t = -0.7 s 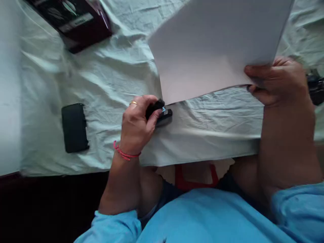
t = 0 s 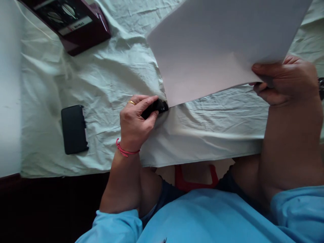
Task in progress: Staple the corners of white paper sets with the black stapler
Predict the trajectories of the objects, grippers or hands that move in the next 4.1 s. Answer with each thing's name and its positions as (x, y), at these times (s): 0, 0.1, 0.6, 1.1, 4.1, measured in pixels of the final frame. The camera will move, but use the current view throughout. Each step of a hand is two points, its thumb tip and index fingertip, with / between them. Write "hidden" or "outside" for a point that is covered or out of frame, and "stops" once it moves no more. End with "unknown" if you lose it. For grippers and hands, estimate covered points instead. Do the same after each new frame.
black stapler: (153, 108) (153, 107) (154, 107) (155, 107) (124, 108)
stack of white paper sheets: (225, 46) (223, 47) (217, 49) (218, 48) (212, 63)
right hand: (249, 71)/(268, 66) (248, 71)/(264, 65) (238, 74)/(255, 70) (237, 75)/(253, 70) (237, 71)/(244, 72)

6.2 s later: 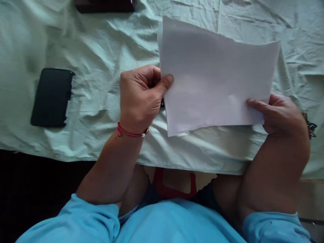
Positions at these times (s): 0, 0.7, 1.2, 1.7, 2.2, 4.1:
stack of white paper sheets: (217, 81) (230, 63) (235, 55) (236, 53) (237, 52) (233, 61)
left hand: (182, 76)/(169, 85) (180, 80)/(167, 80) (183, 82)/(173, 83) (180, 80)/(170, 86) (189, 90)/(173, 85) (173, 61)/(161, 85)
right hand: (246, 102)/(247, 96) (261, 92)/(266, 86) (267, 90)/(273, 86) (268, 89)/(275, 90) (270, 90)/(277, 90) (270, 92)/(274, 81)

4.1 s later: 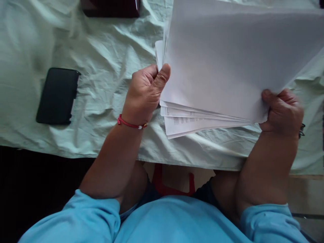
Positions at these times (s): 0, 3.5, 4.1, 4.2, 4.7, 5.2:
black stapler: (132, 93) (132, 93) (132, 93) (132, 93) (132, 93) (158, 92)
stack of white paper sheets: (230, 66) (229, 68) (226, 72) (226, 71) (224, 82) (222, 83)
right hand: (263, 94)/(267, 85) (254, 102)/(259, 98) (253, 101)/(258, 98) (253, 100)/(259, 98) (246, 102)/(252, 99) (243, 103)/(250, 100)

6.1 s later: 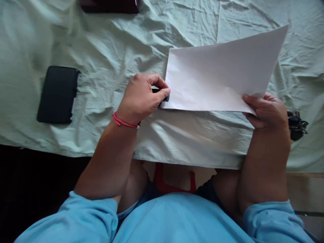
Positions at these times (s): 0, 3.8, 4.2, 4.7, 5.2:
black stapler: (157, 94) (125, 94) stops
stack of white paper sheets: (221, 76) (230, 78) (230, 77) (226, 81) (227, 73)
left hand: (169, 91)/(169, 92) (176, 101)/(175, 103) (174, 85)/(172, 98) (173, 96)/(171, 99) unknown
right hand: (240, 97)/(247, 95) (255, 96)/(256, 90) (254, 96)/(256, 91) (252, 96)/(254, 88) (256, 95)/(260, 90)

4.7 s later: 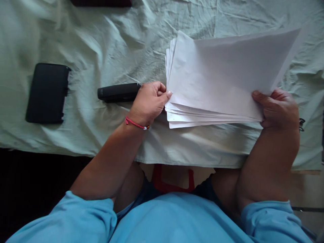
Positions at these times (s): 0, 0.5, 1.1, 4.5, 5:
stack of white paper sheets: (225, 78) (226, 71) (226, 68) (217, 50) (226, 76)
right hand: (251, 94)/(254, 86) (256, 93)/(259, 88) (254, 95)/(258, 89) (248, 103)/(264, 96) (239, 106)/(252, 100)

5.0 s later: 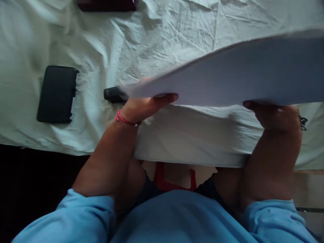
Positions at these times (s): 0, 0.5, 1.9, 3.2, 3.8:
black stapler: (115, 95) (115, 95) (115, 95) (115, 95) (148, 96)
stack of white paper sheets: (228, 76) (229, 56) (227, 61) (232, 61) (227, 61)
left hand: (180, 101)/(168, 99) (181, 89)/(178, 97) (173, 99)/(168, 98) (126, 66)/(124, 59) (154, 84)/(153, 81)

